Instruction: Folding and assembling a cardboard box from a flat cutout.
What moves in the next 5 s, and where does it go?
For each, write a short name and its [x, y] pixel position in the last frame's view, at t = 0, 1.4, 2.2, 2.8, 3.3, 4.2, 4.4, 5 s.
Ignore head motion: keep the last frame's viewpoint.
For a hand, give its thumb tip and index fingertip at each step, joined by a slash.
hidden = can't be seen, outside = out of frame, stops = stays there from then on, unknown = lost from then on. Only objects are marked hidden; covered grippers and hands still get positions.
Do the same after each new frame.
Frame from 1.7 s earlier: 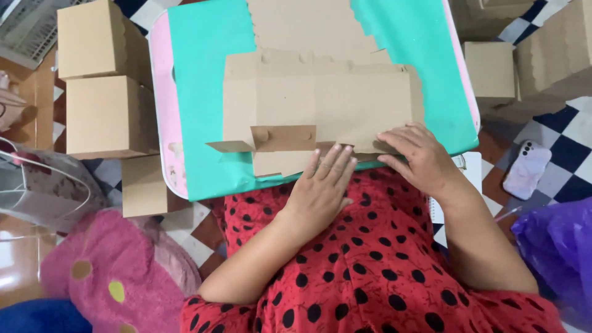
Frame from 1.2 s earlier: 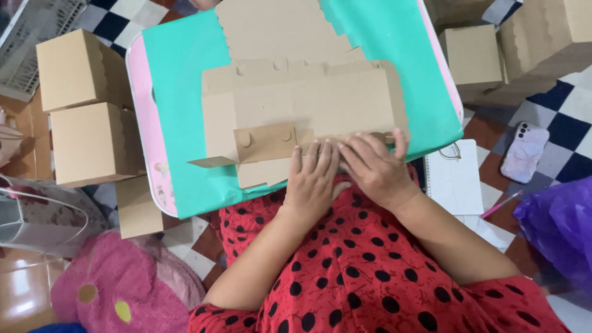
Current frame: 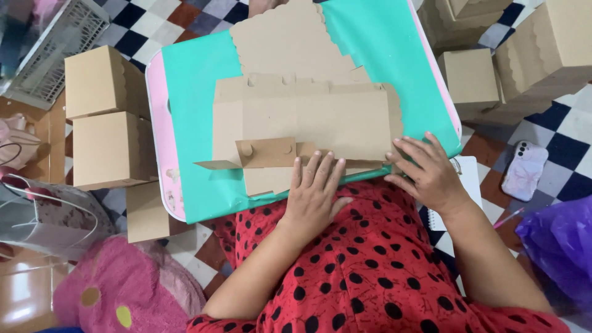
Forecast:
brown cardboard box cutout: [303, 122] [289, 141] [309, 98] [308, 94] [309, 92] [311, 91] [310, 91] [305, 94]
left hand: [353, 200]/[344, 161] [309, 188]/[330, 178] [290, 182]/[293, 164] [296, 175]/[285, 160] [300, 170]/[303, 172] [294, 187]/[294, 169] [305, 188]/[299, 167] [301, 176]/[310, 170]
right hand: [385, 177]/[386, 154] [353, 195]/[344, 192] [348, 163]/[347, 159] [349, 158]/[356, 135] [333, 163]/[321, 166] [390, 151]/[390, 128] [366, 164]/[378, 130] [372, 184]/[385, 132]

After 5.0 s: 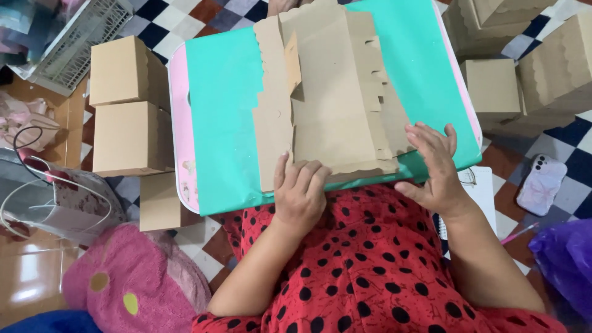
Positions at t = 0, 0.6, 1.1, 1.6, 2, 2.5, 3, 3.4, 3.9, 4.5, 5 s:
brown cardboard box cutout: [329, 93] [365, 130] [356, 129] [356, 124] [357, 126] [346, 134] [341, 131] [337, 138] [336, 135] [332, 138] [330, 140]
left hand: [319, 174]/[329, 169] [268, 156]/[270, 162] [305, 197]/[298, 189] [294, 176]/[283, 171] [291, 183]/[301, 183] [292, 186]/[278, 179] [329, 183]/[330, 172] [329, 172]/[325, 174] [353, 184]/[356, 173] [356, 186]/[353, 165] [353, 186]/[355, 165]
right hand: [391, 187]/[408, 135] [353, 174]/[351, 169] [330, 184]/[338, 172] [323, 164]/[331, 143] [337, 159]/[325, 172] [395, 189]/[382, 164] [381, 183]/[379, 155] [387, 169]/[388, 135] [371, 150]/[373, 144] [404, 196]/[414, 153] [423, 146]/[462, 107]

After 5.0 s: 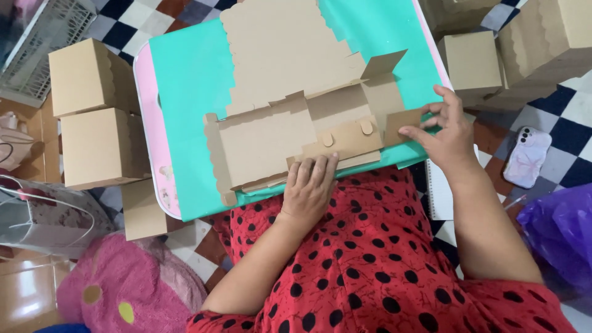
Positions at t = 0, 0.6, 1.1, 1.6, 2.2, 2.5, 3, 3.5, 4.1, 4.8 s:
brown cardboard box cutout: [309, 131] [314, 125] [310, 128] [315, 126] [308, 132] [311, 130] [316, 122] [297, 122] [288, 127] [291, 139]
left hand: [336, 178]/[335, 156] [289, 224]/[289, 217] [235, 209]/[225, 194] [229, 193]/[230, 191] [220, 183]/[204, 169] [232, 185]/[212, 162] [239, 167]/[223, 148] [315, 159]/[315, 146] [309, 175]/[314, 176] [336, 209]/[325, 190]
right hand: [404, 130]/[440, 87] [397, 128]/[405, 97] [403, 132]/[402, 100] [407, 131]/[398, 107] [416, 133]/[440, 91] [422, 138]/[425, 119] [430, 140]/[436, 123] [392, 150]/[395, 135] [386, 149]/[410, 126] [408, 132]/[417, 113]

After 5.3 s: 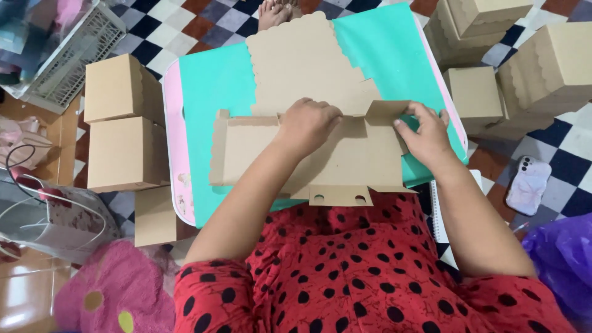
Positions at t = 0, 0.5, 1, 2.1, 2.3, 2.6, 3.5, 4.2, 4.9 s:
brown cardboard box cutout: [313, 155] [311, 158] [305, 167] [265, 140] [267, 143] [264, 146] [286, 168] [285, 160] [275, 163]
left hand: [334, 121]/[336, 114] [337, 111]/[337, 109] [351, 120]/[352, 124] [341, 210]/[338, 175] [296, 210]/[297, 177] [282, 190]/[283, 188] [298, 139]/[301, 121] [319, 106]/[324, 99] [301, 130]/[317, 112]
right hand: [396, 123]/[403, 110] [395, 117]/[395, 112] [380, 126]/[384, 114] [340, 193]/[340, 175] [341, 186]/[341, 172] [345, 181]/[344, 177] [368, 166]/[369, 163] [362, 163]/[356, 168] [346, 156]/[341, 158]

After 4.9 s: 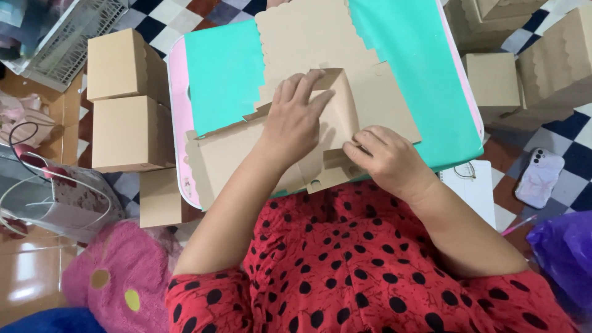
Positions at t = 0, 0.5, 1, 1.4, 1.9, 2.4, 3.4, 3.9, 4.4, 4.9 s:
brown cardboard box cutout: [282, 148] [279, 141] [297, 152] [291, 161] [286, 159] [281, 159] [276, 169] [277, 171] [277, 169] [275, 165]
left hand: [310, 114]/[327, 96] [333, 161]/[330, 164] [345, 176]/[347, 173] [369, 206]/[347, 166] [328, 185]/[325, 136] [331, 143]/[323, 117] [313, 134]/[324, 107] [307, 139]/[322, 119] [305, 139]/[322, 116] [315, 168]/[317, 138]
right hand: [356, 142]/[350, 145] [354, 157]/[360, 121] [400, 149]/[382, 119] [394, 135]/[380, 122] [362, 196]/[347, 133] [348, 185]/[348, 130] [308, 222]/[313, 159] [326, 192]/[336, 141] [341, 230]/[350, 176] [342, 225]/[340, 178]

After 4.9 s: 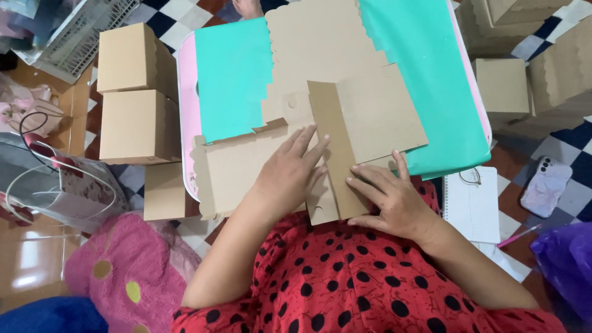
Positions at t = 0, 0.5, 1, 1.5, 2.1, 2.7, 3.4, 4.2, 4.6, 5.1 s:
brown cardboard box cutout: [282, 165] [285, 150] [295, 147] [290, 148] [290, 156] [283, 157] [274, 160] [273, 171] [271, 175] [257, 168]
left hand: [323, 168]/[326, 139] [301, 203]/[297, 179] [303, 200]/[317, 180] [318, 197]/[329, 190] [332, 200]/[339, 186] [335, 167]/[338, 161] [315, 159]/[323, 155] [313, 193]/[325, 187] [315, 192]/[322, 188] [322, 197]/[323, 197]
right hand: [347, 227]/[348, 180] [376, 181]/[387, 152] [401, 162]/[411, 136] [398, 166]/[397, 146] [359, 162]/[358, 154] [374, 175]/[381, 172] [357, 184]/[351, 188] [351, 199]/[343, 199] [353, 216]/[344, 215] [349, 213]/[340, 211]

